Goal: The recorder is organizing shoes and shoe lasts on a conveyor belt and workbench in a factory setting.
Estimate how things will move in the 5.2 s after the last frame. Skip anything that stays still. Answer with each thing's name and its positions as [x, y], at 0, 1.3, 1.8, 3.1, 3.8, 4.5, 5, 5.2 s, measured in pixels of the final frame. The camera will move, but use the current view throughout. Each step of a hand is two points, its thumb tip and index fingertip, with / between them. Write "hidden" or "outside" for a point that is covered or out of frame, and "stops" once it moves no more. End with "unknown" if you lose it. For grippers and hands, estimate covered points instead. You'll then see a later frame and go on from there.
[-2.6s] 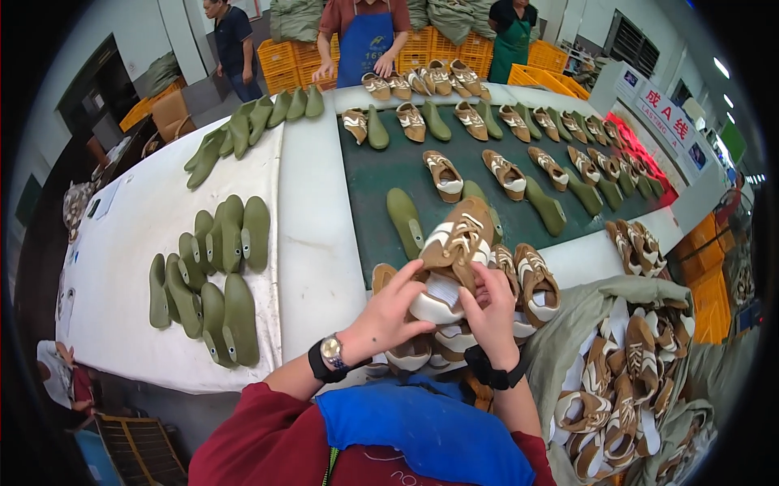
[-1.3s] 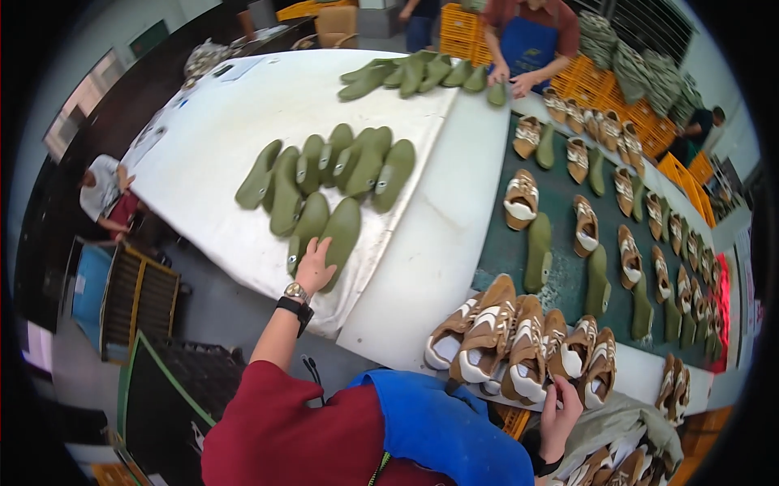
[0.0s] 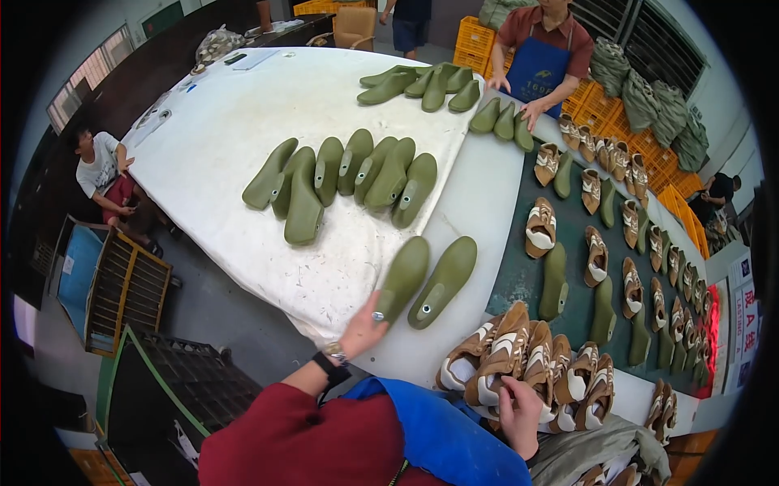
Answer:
green shoe last: [402, 279] [434, 286] stops
green shoe last: [285, 188] [285, 188] [285, 188] [285, 188] [291, 184] [354, 189] [375, 189] [375, 189]
green shoe last: [327, 169] [327, 169] [327, 169] [341, 164] [403, 184] stops
green shoe last: [354, 160] [385, 175] [430, 182] stops
green shoe last: [375, 168] [408, 183] [456, 192] stops
green shoe last: [392, 173] [430, 187] [480, 210] stops
green shoe last: [415, 190] [455, 194] [511, 203] [522, 203] stops
left hand: [385, 323]/[375, 290] [385, 199]/[372, 188] [429, 215]/[418, 195] [352, 194]/[332, 170] [324, 189]/[313, 164] [334, 202]/[325, 198] [262, 206]/[247, 178] [262, 208]/[249, 179]
right hand: [502, 392]/[506, 382] [493, 366]/[494, 356] [497, 372]/[500, 362] [501, 378]/[504, 369] [509, 368]/[511, 359] [504, 367]/[502, 359] [518, 364]/[520, 356] [569, 313]/[569, 303]

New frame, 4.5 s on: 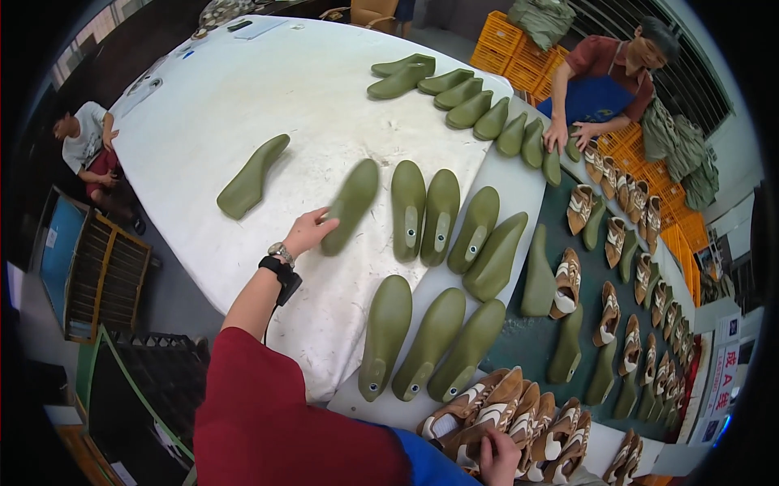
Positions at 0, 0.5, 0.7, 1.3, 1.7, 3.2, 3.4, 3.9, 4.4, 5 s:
green shoe last: [252, 177] [260, 163] [260, 166] [332, 265] [341, 267] [346, 273] stops
green shoe last: [349, 207] [376, 213] stops
green shoe last: [538, 271] [538, 271] [538, 271] [546, 276] [537, 298] [543, 335] stops
brown and white sneaker upper: [521, 423] [521, 423] [521, 423] [521, 423] [521, 423] [522, 434] [522, 442] [543, 462] [551, 466] [582, 473]
left hand: [325, 218]/[314, 209] [243, 207]/[229, 173] [243, 209]/[230, 173] [300, 282]/[290, 254] [330, 277]/[331, 259] [435, 368]/[450, 355] [508, 444]/[522, 430] [525, 461]/[534, 454] [528, 458]/[544, 449] outside/[552, 475]
right hand: [489, 441]/[488, 432] [504, 441]/[508, 433] [567, 394]/[569, 384] [522, 309]/[551, 302] [524, 340]/[548, 309] [500, 477]/[520, 462] [500, 474]/[515, 468] outside/[540, 479] [550, 478]/[560, 473] [569, 478]/[579, 477]

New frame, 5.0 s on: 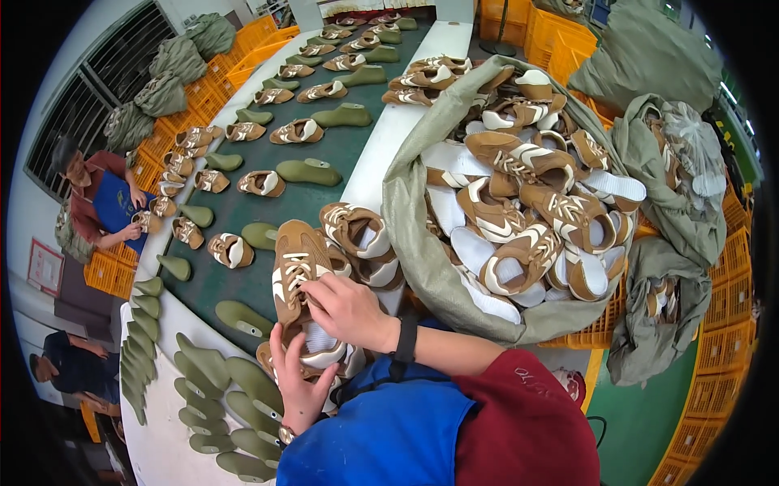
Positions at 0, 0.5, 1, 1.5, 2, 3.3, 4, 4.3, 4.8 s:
brown and white sneaker upper: [304, 286] [252, 303] [207, 329] [213, 305] [208, 306] [215, 291] stops
brown and white sneaker upper: hidden hidden hidden hidden hidden hidden [464, 137] [471, 168] [449, 218]
left hand: [336, 366]/[303, 337] [285, 362]/[261, 356] [223, 342]/[209, 342] [224, 319]/[211, 312] [228, 328]/[219, 321] [372, 374]/[365, 347] [379, 362]/[370, 338] [383, 364]/[375, 341] [384, 367]/[377, 344]
right hand: [314, 302]/[308, 289] [347, 311]/[338, 293] [441, 280]/[431, 247] [446, 281]/[439, 251] [435, 282]/[430, 253] [433, 171]/[436, 142] [460, 152]/[458, 117] [462, 193]/[481, 138] [448, 246]/[456, 191]

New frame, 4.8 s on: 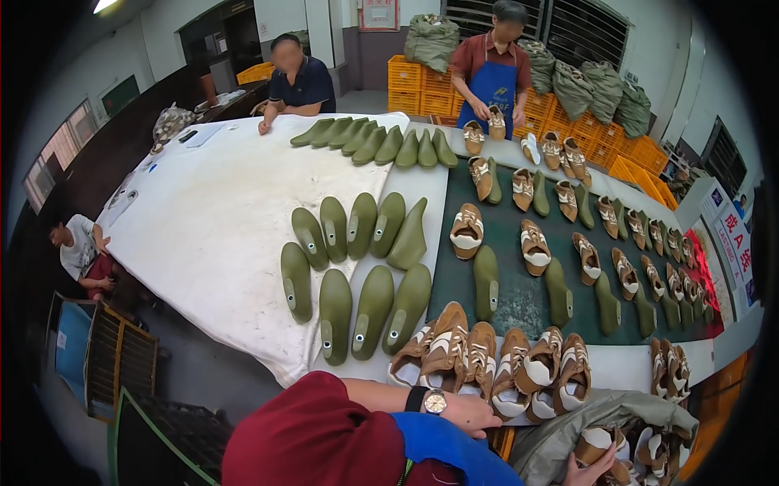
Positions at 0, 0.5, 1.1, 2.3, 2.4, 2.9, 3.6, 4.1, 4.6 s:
brown and white sneaker upper: [596, 446] [593, 447] [587, 448] [586, 447] [586, 447] [587, 446] [599, 454] [566, 404] [570, 409]
left hand: [478, 438]/[495, 425] [474, 440]/[488, 427] [478, 446]/[495, 437] [478, 446]/[496, 436] [478, 446]/[495, 437] [477, 448]/[496, 439] [499, 439]/[524, 420] [537, 415]/[566, 381] [547, 404]/[568, 391]
right hand: [573, 452]/[617, 444] [569, 454]/[597, 451] [544, 470]/[565, 472] [541, 466]/[562, 469] [541, 466]/[562, 468] [543, 467]/[563, 468] [558, 485]/[572, 485] [528, 448]/[558, 441] [573, 439]/[587, 428]

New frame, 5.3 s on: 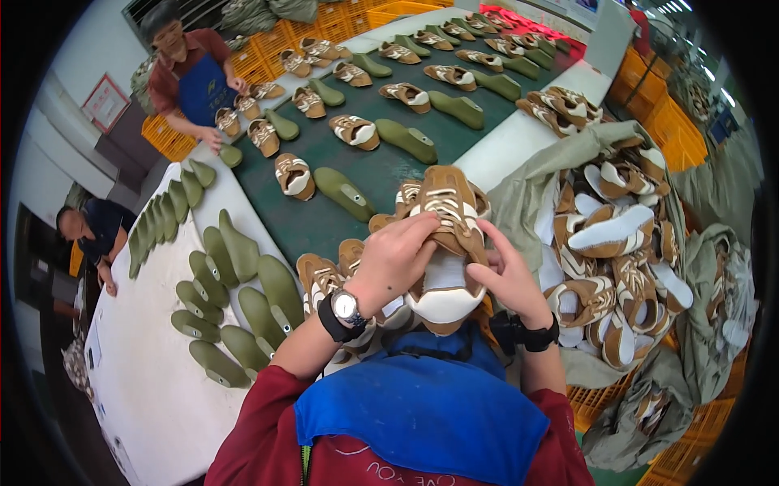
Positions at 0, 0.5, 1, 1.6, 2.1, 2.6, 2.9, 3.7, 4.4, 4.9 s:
green shoe last: [281, 293] [281, 293] [281, 293] [281, 293] [281, 293] [281, 293] [281, 293] [281, 275] [302, 222] [310, 214]
brown and white sneaker upper: [447, 243] [358, 223] [207, 188] [317, 223] [342, 262] [204, 191] [198, 214] stops
brown and white sneaker upper: [409, 198] [409, 198] [409, 198] [409, 198] [409, 198] [409, 198] [409, 198] [409, 198] [411, 214] [368, 213]
left hand: [430, 241]/[435, 221] [363, 300]/[339, 262] [179, 209]/[188, 204] [227, 251]/[266, 240] [271, 313]/[292, 271] [198, 229]/[180, 210] [236, 270]/[226, 258] [289, 289]/[284, 274] [303, 236]/[296, 224] [365, 269]/[343, 239]
right hand: [471, 265]/[479, 220] [391, 265]/[401, 212] [430, 278]/[427, 250] [379, 180]/[370, 182] [402, 174]/[386, 192] [447, 252]/[439, 249] [448, 262]/[440, 259] [450, 282]/[443, 276] [429, 262]/[428, 242] [398, 296]/[396, 274]

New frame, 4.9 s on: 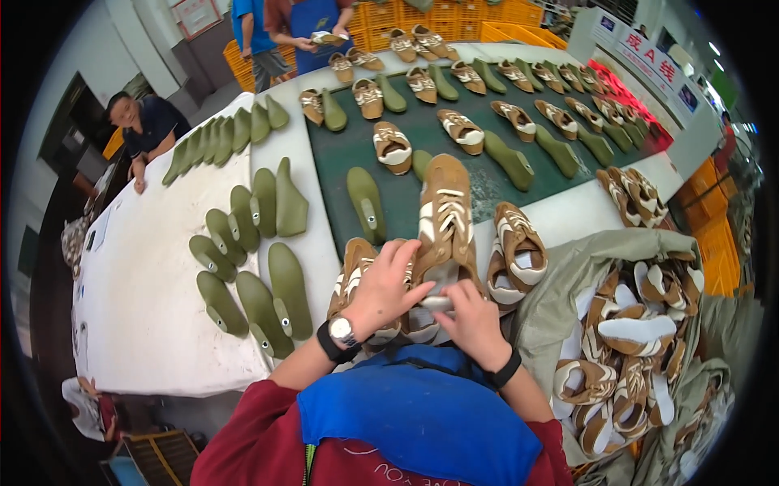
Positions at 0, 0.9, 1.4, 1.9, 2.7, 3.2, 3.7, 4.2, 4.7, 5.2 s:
brown and white sneaker upper: [446, 228] [431, 262] [432, 250] [430, 230] [340, 171] [345, 169] stops
brown and white sneaker upper: [520, 244] [520, 244] [520, 244] [520, 244] [520, 244] [519, 240] [513, 236] [429, 262] [433, 286] [452, 275]
brown and white sneaker upper: [637, 333] [637, 333] [637, 333] [637, 333] [637, 333] [637, 333] [637, 333] [637, 333] [637, 331] [589, 335]
left hand: [422, 281]/[414, 245] [415, 266]/[421, 245] [413, 264]/[421, 243] [410, 303]/[403, 275] [351, 201]/[338, 180] [364, 311]/[371, 282] [357, 330]/[353, 302] [416, 292]/[392, 244] [412, 308]/[408, 275] [482, 323]/[517, 282]
right hand: [439, 316]/[447, 296] [447, 267]/[449, 250] [439, 298]/[460, 246] [443, 277]/[463, 235] [494, 330]/[498, 318] [522, 281]/[527, 263] [516, 280]/[521, 267] [458, 340]/[461, 318] [633, 343]/[651, 347] [609, 349]/[604, 330]

